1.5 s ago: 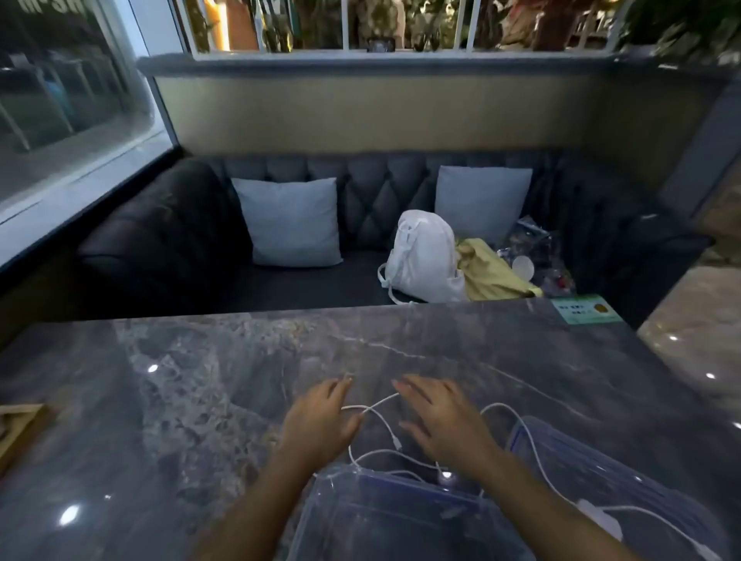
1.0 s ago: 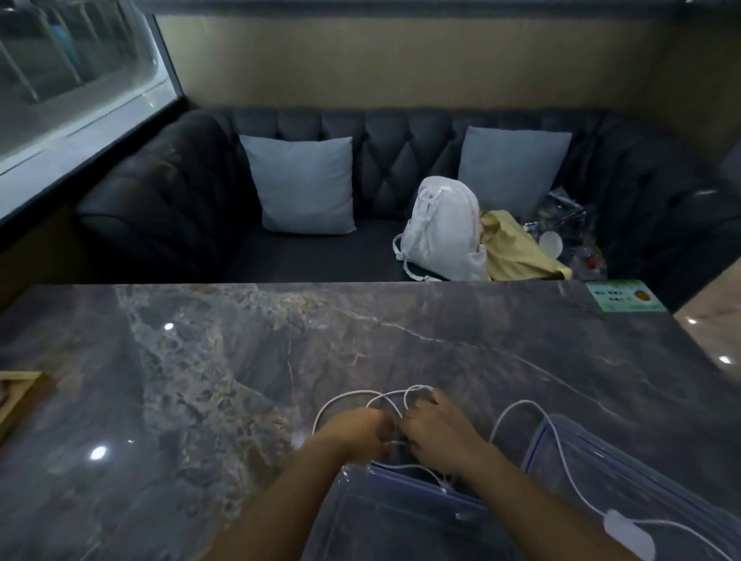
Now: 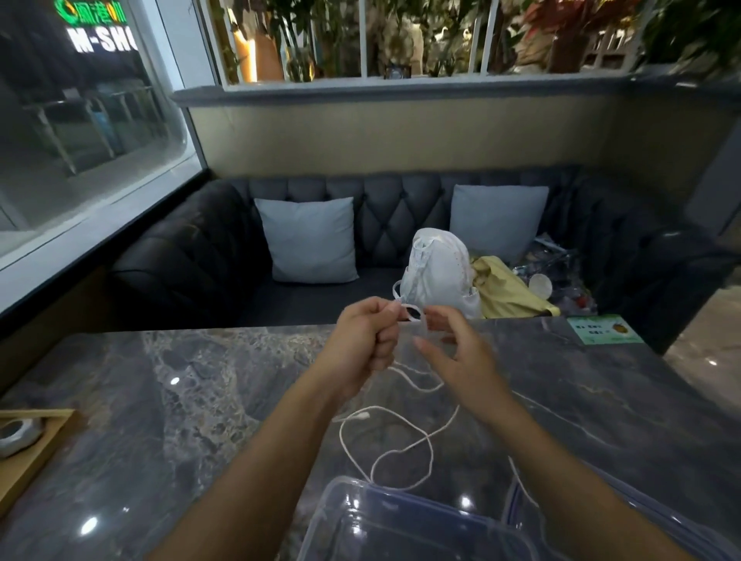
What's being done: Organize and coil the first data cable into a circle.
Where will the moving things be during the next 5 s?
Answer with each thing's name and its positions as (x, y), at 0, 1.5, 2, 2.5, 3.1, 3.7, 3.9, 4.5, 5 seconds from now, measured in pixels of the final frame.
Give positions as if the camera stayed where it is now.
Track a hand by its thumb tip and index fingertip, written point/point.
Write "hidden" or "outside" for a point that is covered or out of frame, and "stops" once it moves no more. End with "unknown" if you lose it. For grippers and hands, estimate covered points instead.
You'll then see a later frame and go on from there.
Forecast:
white data cable: (411, 315) (450, 321) (365, 314) (343, 372) (344, 428) (381, 420) (370, 402) (371, 425) (250, 307)
left hand: (398, 305)/(403, 318) (398, 317)/(376, 357) (265, 322)/(260, 329) (294, 309)/(327, 320) (367, 343)/(393, 393) (360, 352)/(329, 402) (326, 339)/(306, 393) (347, 354)/(333, 387) (188, 268)/(162, 305)
right hand: (413, 337)/(417, 310) (456, 315)/(463, 328) (466, 337)/(469, 334) (403, 419)/(403, 429) (358, 376)/(359, 386) (377, 352)/(382, 366) (376, 345)/(381, 357) (377, 362)/(379, 373) (430, 366)/(404, 341)

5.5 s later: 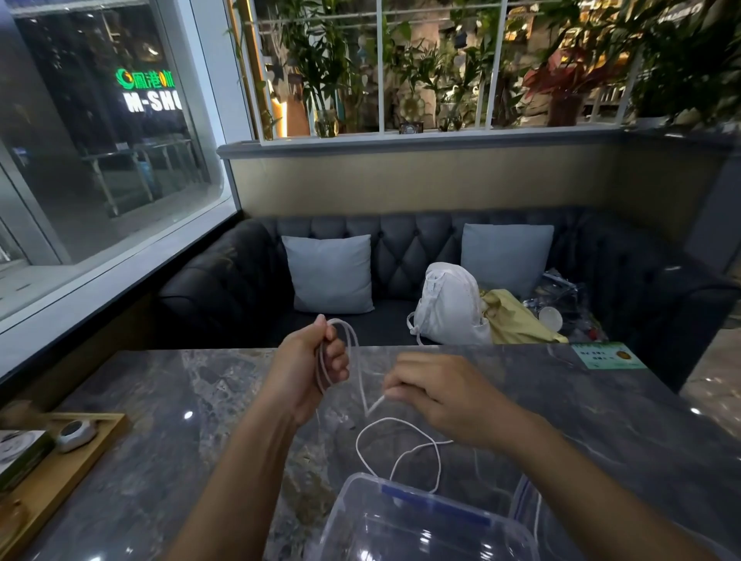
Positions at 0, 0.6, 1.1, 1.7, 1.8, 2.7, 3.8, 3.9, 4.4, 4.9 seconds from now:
white data cable: (347, 353) (390, 394) (400, 392) (383, 385) (366, 376) (348, 405) (391, 392) (383, 391) (372, 383) (380, 388)
left hand: (327, 314)/(332, 337) (388, 357)/(386, 372) (387, 344)/(363, 385) (358, 339)/(348, 365) (333, 332)/(331, 358) (353, 351)/(361, 380) (368, 340)/(378, 378) (360, 340)/(367, 377) (342, 343)/(350, 379) (356, 350)/(364, 390)
right hand: (380, 384)/(384, 392) (381, 349)/(383, 358) (396, 348)/(392, 377) (413, 367)/(400, 355) (433, 367)/(424, 351) (368, 405)/(368, 411) (401, 363)/(391, 378) (399, 372)/(393, 393) (418, 390)/(416, 398) (404, 345)/(399, 347)

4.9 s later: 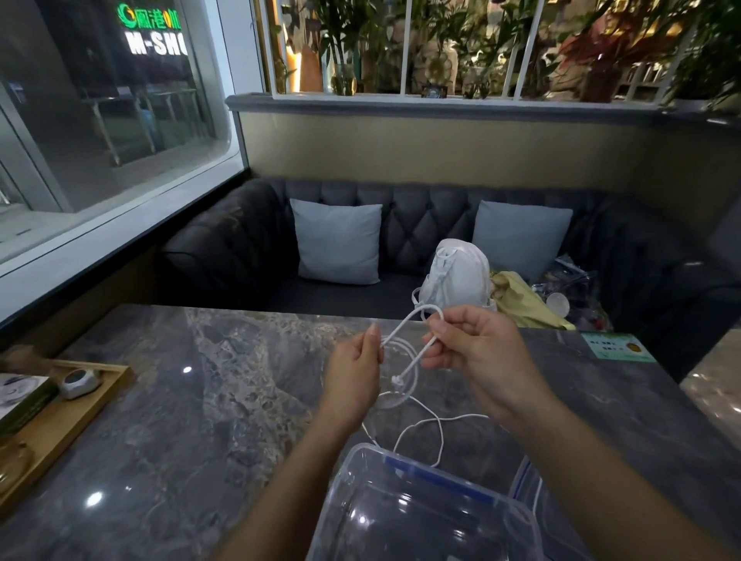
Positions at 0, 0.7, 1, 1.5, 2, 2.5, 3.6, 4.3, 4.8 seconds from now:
white data cable: (399, 364) (387, 387) (374, 386) (377, 389) (395, 404) (403, 413) (407, 416) (393, 428) (391, 387)
left hand: (374, 323)/(381, 365) (364, 342)/(361, 372) (349, 337)/(347, 367) (356, 339)/(356, 378) (380, 349)/(384, 392) (388, 386)/(391, 399) (386, 383)/(398, 369) (388, 409)/(380, 438) (373, 390)/(377, 403)
right hand: (429, 321)/(425, 324) (381, 402)/(373, 359) (380, 406)/(379, 391) (418, 380)/(413, 392) (399, 377)/(404, 402) (412, 383)/(419, 406) (413, 386)/(421, 410) (409, 406)/(404, 408) (432, 404)/(417, 370)

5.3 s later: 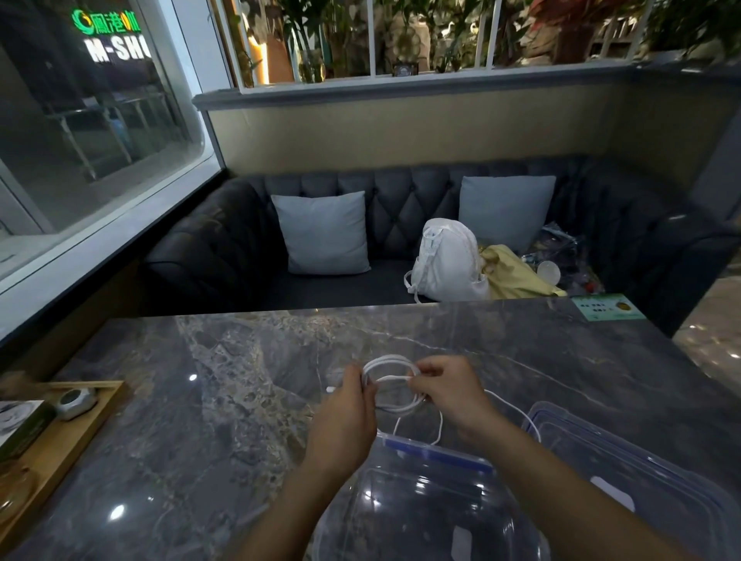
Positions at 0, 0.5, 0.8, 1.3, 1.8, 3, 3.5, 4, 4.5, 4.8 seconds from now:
white data cable: (391, 383) (390, 394) (394, 394) (394, 393) (405, 392) (400, 416) (407, 416) (412, 449) (400, 421) (408, 439)
left hand: (375, 379)/(371, 389) (373, 395)/(383, 408) (376, 392)/(384, 406) (376, 377)/(394, 380) (383, 378)/(389, 395) (382, 409)/(406, 406) (391, 389)/(379, 374) (388, 426)/(397, 414) (366, 378)/(385, 393) (402, 401)/(421, 405)
right hand: (405, 385)/(401, 384) (401, 392)/(402, 365) (403, 374)/(410, 376) (412, 361)/(403, 356) (432, 361)/(420, 366) (420, 379)/(417, 384) (419, 393)/(409, 396) (429, 419)/(430, 420) (425, 382)/(420, 390) (414, 413)/(412, 418)

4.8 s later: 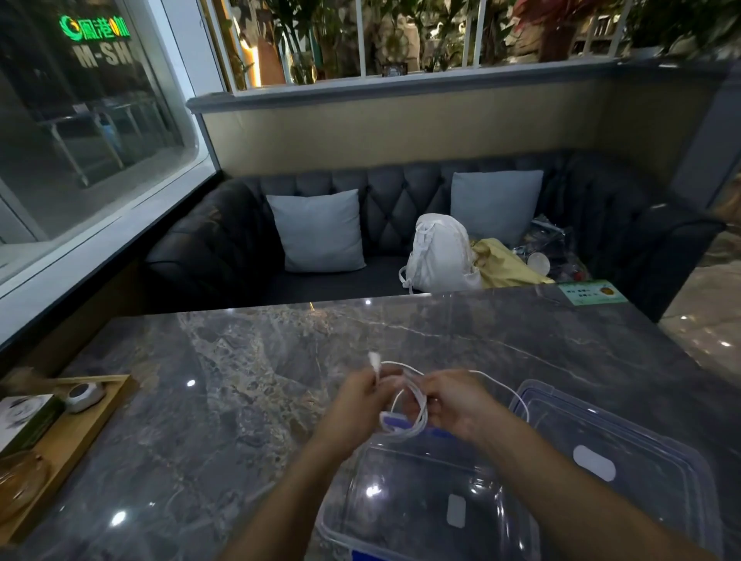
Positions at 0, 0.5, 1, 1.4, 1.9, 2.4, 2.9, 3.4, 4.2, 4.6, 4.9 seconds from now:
white data cable: (403, 408) (407, 404) (405, 407) (416, 396) (420, 410) (408, 409) (403, 422) (408, 429) (409, 421) (409, 406) (405, 412)
left hand: (397, 374)/(414, 376) (393, 362)/(399, 383) (399, 355)/(409, 378) (404, 357)/(409, 372) (389, 382)/(413, 367) (400, 397)/(401, 379) (402, 409)/(414, 393) (404, 407)/(420, 397) (398, 388)/(403, 399) (396, 382)/(400, 387) (400, 380)/(396, 383)
right hand: (408, 386)/(405, 389) (407, 386)/(396, 393) (400, 375)/(403, 376) (412, 350)/(419, 363) (405, 372)/(416, 379) (401, 389)/(411, 387) (400, 409)/(382, 396) (406, 401)/(387, 398) (406, 390)/(402, 387) (402, 373)/(406, 374) (398, 384)/(393, 353)

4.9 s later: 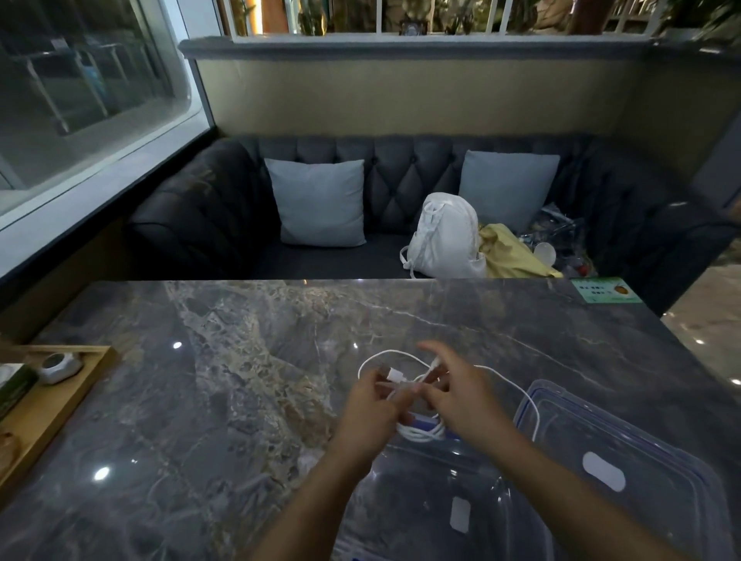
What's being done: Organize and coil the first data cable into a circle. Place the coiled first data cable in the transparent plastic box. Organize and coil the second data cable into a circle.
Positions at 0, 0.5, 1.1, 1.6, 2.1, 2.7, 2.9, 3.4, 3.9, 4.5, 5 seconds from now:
white data cable: (419, 416) (406, 425) (418, 437) (405, 488) (394, 477) (386, 478) stops
white data cable: (484, 368) (484, 368) (484, 368) (484, 368) (484, 368) (484, 368) (484, 368) (410, 348) (426, 262) (449, 262) (483, 237)
left hand: (417, 382)/(411, 384) (388, 383)/(392, 399) (405, 413)/(411, 411) (389, 478)/(391, 466) (390, 479)/(388, 470) (410, 405)/(408, 394) (400, 359)/(396, 359) (399, 401)/(393, 406) (407, 304)/(407, 322) (406, 251)/(417, 259) (423, 302)/(417, 288)
right hand: (412, 384)/(409, 350) (450, 410)/(412, 386) (438, 435)/(433, 439) (415, 490)/(428, 496) (400, 476)/(409, 489) (411, 427)/(408, 427) (423, 372)/(419, 370) (413, 386)/(399, 381) (421, 308)/(418, 310) (408, 333)/(400, 319) (474, 247)/(457, 248)

